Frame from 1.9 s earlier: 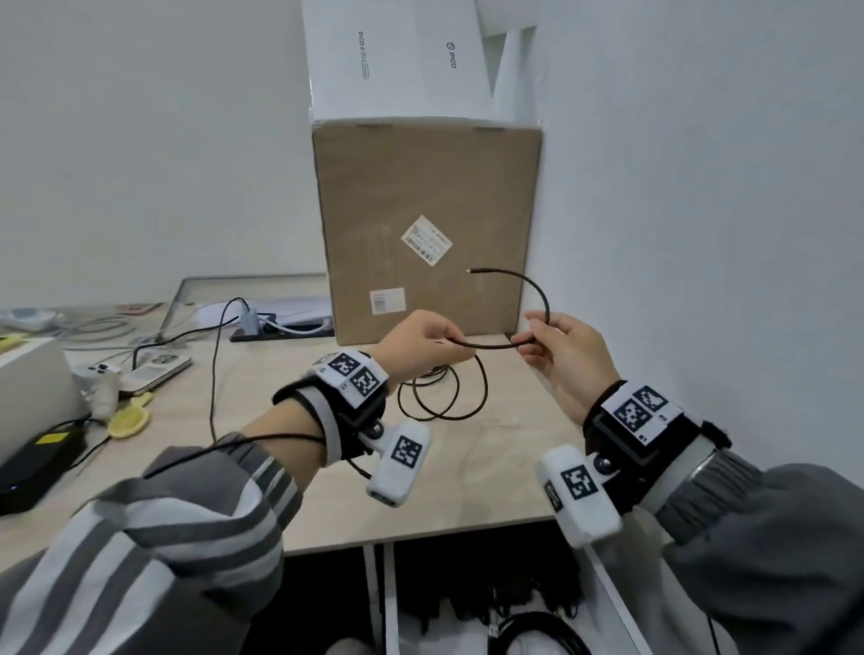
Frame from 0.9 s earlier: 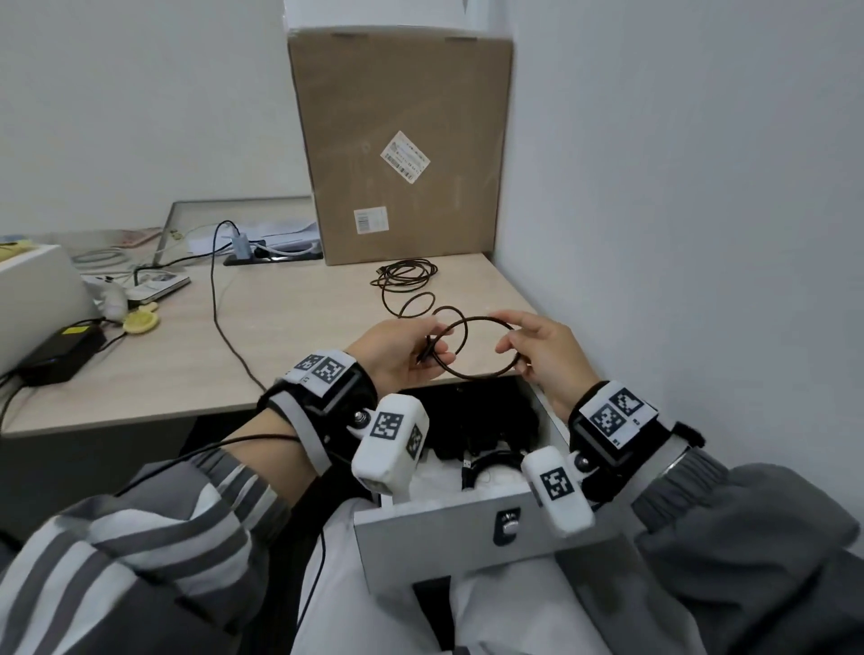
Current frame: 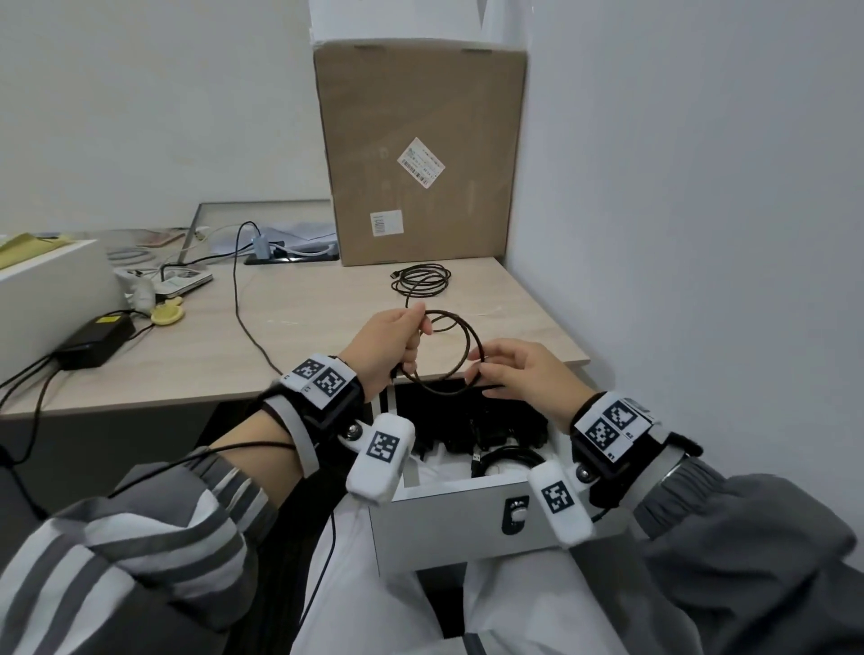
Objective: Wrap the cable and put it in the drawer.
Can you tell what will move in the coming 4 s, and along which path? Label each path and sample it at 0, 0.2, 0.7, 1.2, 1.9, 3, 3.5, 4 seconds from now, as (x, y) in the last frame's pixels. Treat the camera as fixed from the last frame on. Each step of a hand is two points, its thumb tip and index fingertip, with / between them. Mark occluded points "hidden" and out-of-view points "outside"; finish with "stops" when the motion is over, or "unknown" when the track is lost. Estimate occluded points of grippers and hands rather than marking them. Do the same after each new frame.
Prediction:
black cable: (440, 344) (443, 337) (453, 331) (453, 349) (444, 368) (437, 328) (449, 322) (440, 264)
left hand: (421, 300)/(429, 330) (422, 298)/(430, 324) (427, 297)/(436, 326) (430, 313)/(439, 341) (439, 327)/(448, 361) (397, 292)/(411, 313) (445, 250)/(457, 276) (411, 194)/(410, 234)
right hand: (479, 365)/(467, 358) (475, 357)/(461, 349) (472, 337)/(457, 345) (479, 363)/(465, 371) (461, 385)/(458, 395) (461, 320)/(450, 318) (467, 300)/(465, 318) (461, 250)/(457, 260)

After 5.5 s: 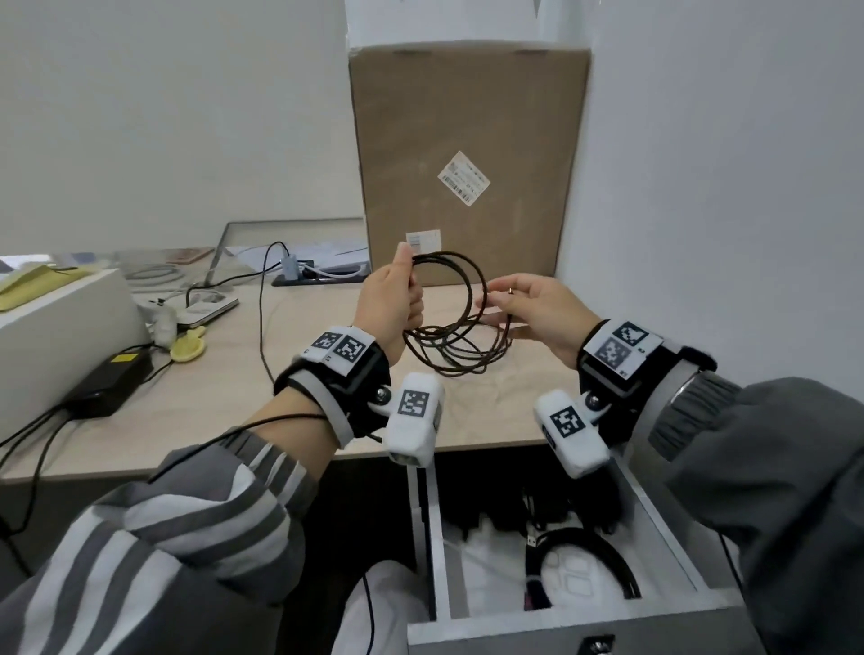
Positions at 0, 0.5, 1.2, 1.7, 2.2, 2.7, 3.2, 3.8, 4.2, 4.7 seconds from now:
black cable: (456, 313) (426, 264) (438, 257) (439, 260) (438, 273) (447, 291) (451, 298) (456, 289) (454, 301) (437, 248)
left hand: (403, 244)/(409, 278) (373, 219)/(388, 239) (387, 212)/(405, 232) (411, 216)/(420, 237) (404, 222)/(409, 241) (432, 244)/(434, 258) (442, 231)/(456, 258) (438, 247)/(444, 244) (450, 250)/(454, 266) (398, 213)/(408, 227)
right hand: (492, 291)/(485, 286) (458, 228)/(456, 219) (448, 247)/(447, 257) (455, 242)/(443, 242) (491, 223)/(490, 249) (469, 235)/(460, 248) (450, 250)/(445, 247) (457, 252)/(443, 242) (448, 259)/(438, 248) (446, 244)/(433, 241)

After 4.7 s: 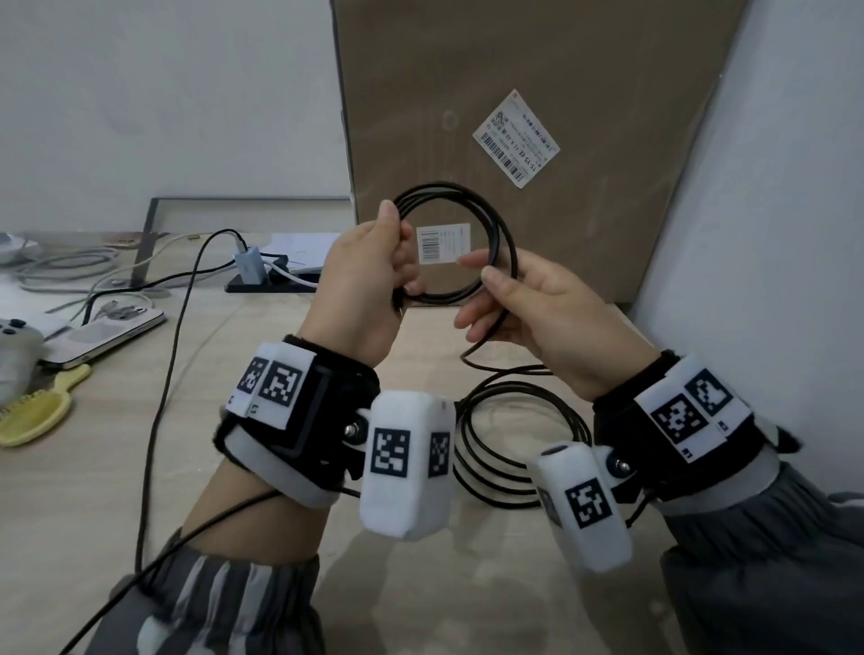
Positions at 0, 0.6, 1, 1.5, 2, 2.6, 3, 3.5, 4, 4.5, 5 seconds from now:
black cable: (466, 277) (491, 265) (498, 265) (486, 300) (473, 353) (464, 316) (466, 314) (448, 288) (466, 282) (480, 312) (486, 371)
left hand: (390, 200)/(408, 232) (432, 225)/(457, 252) (440, 224)/(466, 249) (441, 222)/(466, 238) (476, 256)/(452, 295) (402, 214)/(398, 264) (397, 214)/(399, 265) (361, 222)/(383, 261) (378, 212)/(403, 254) (451, 217)/(474, 259) (481, 255)/(467, 306)
right hand: (484, 270)/(457, 261) (480, 258)/(493, 248) (467, 293)/(512, 255) (486, 326)/(509, 292) (470, 361)/(485, 330) (501, 278)/(479, 260) (501, 274)/(467, 275) (476, 271)/(452, 251) (497, 260)/(471, 231) (512, 263)/(483, 251) (477, 295)/(455, 301)

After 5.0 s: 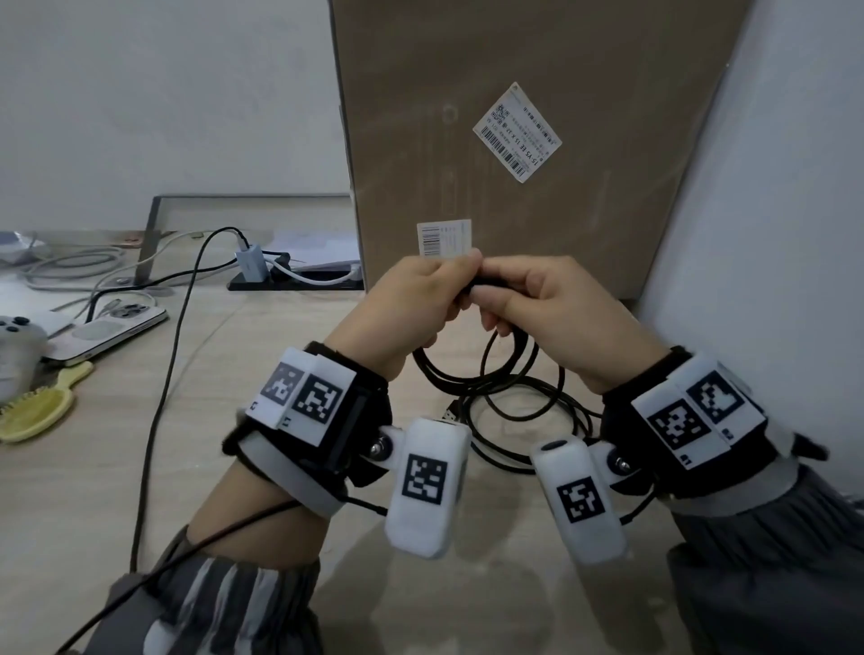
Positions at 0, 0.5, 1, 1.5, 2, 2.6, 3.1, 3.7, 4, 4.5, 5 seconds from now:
black cable: (483, 367) (495, 317) (494, 374) (468, 366) (494, 284) (491, 341) (474, 295) (491, 316) (486, 340) (445, 294) (446, 287)
left hand: (478, 248)/(464, 301) (449, 225)/(467, 266) (493, 265)/(488, 304) (466, 249)/(445, 312) (426, 216)/(451, 267) (495, 241)/(496, 201) (409, 198)/(418, 262) (496, 264)/(484, 201) (503, 257)/(493, 251) (391, 198)/(392, 232) (381, 195)/(387, 227)
right hand: (474, 289)/(452, 296) (511, 251)/(493, 251) (491, 279)/(477, 293) (476, 285)/(475, 275) (524, 232)/(490, 226) (499, 253)/(470, 264) (487, 263)/(467, 248) (510, 259)/(484, 261) (502, 272)/(483, 280) (459, 372)/(447, 295) (474, 308)/(478, 309)

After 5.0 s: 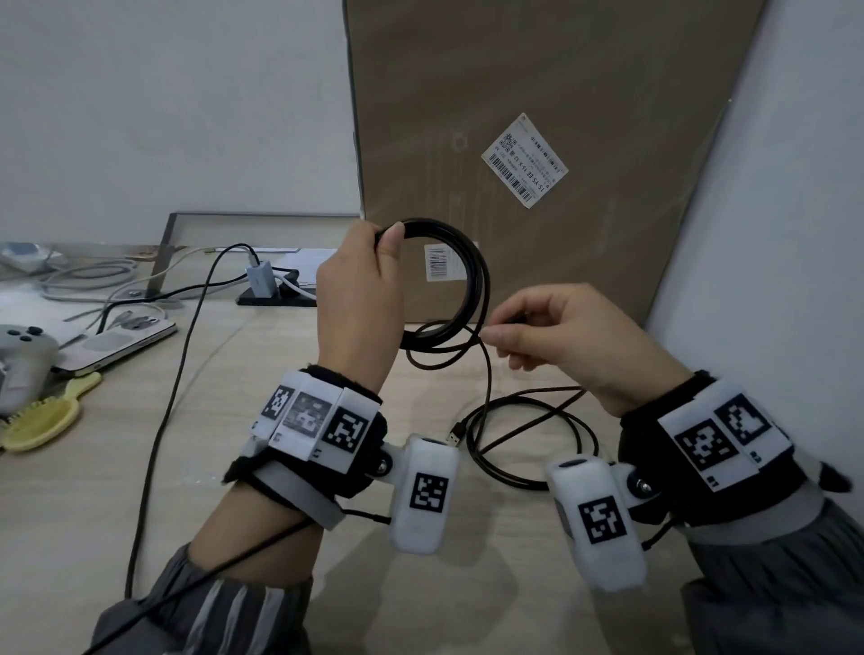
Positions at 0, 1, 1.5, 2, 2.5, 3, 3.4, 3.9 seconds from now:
black cable: (452, 311) (477, 324) (467, 400) (464, 352) (488, 331) (487, 386) (479, 328) (499, 377)
left hand: (391, 220)/(395, 250) (432, 241)/(439, 276) (517, 287)/(464, 358) (439, 244)/(442, 302) (443, 241)/(467, 286) (517, 293)/(488, 324) (437, 229)/(443, 291) (512, 279)/(507, 264)
right hand: (479, 332)/(483, 332) (516, 285)/(500, 284) (474, 337)/(468, 344) (479, 314)/(473, 303) (510, 274)/(492, 282) (501, 306)/(486, 319) (493, 295)/(471, 278) (498, 297)/(473, 298)

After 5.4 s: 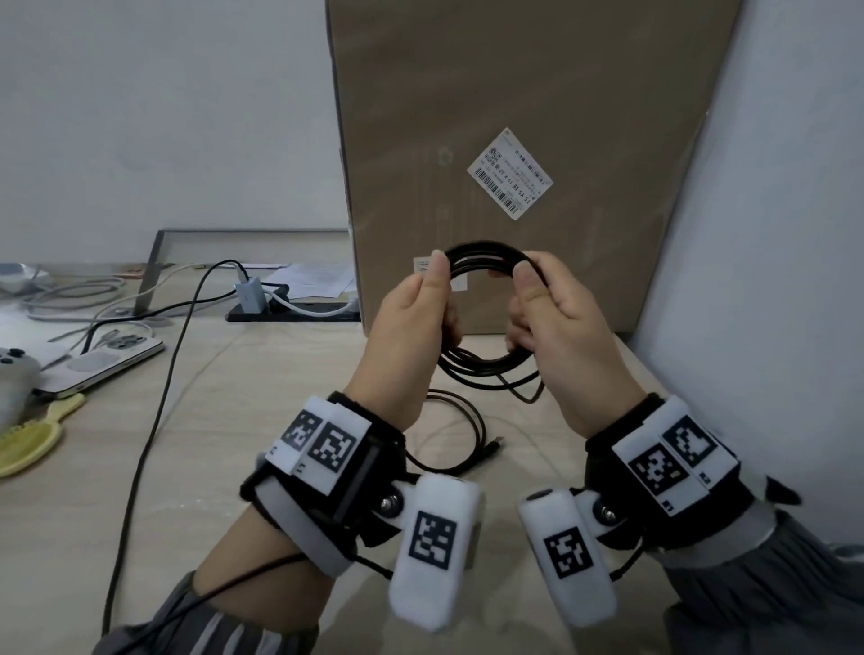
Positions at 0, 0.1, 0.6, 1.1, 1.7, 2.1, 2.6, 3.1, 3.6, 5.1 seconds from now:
black cable: (486, 324) (490, 330) (476, 374) (476, 367) (465, 343) (460, 411) (433, 340) (444, 339) (448, 386) (487, 345)
left hand: (441, 249)/(451, 305) (456, 263)/(470, 314) (471, 265)/(474, 326) (459, 259)/(470, 297) (411, 240)/(438, 290) (494, 298)/(469, 336) (400, 233)/(418, 289) (399, 244)/(416, 299) (458, 293)/(451, 344) (433, 260)/(450, 295)
right hand: (517, 260)/(489, 274) (516, 264)/(488, 277) (479, 297)/(470, 308) (484, 296)/(472, 305) (489, 280)/(469, 289) (460, 326)/(442, 325) (476, 330)/(478, 327) (551, 268)/(533, 275) (531, 279)/(511, 277) (514, 293)/(508, 301)

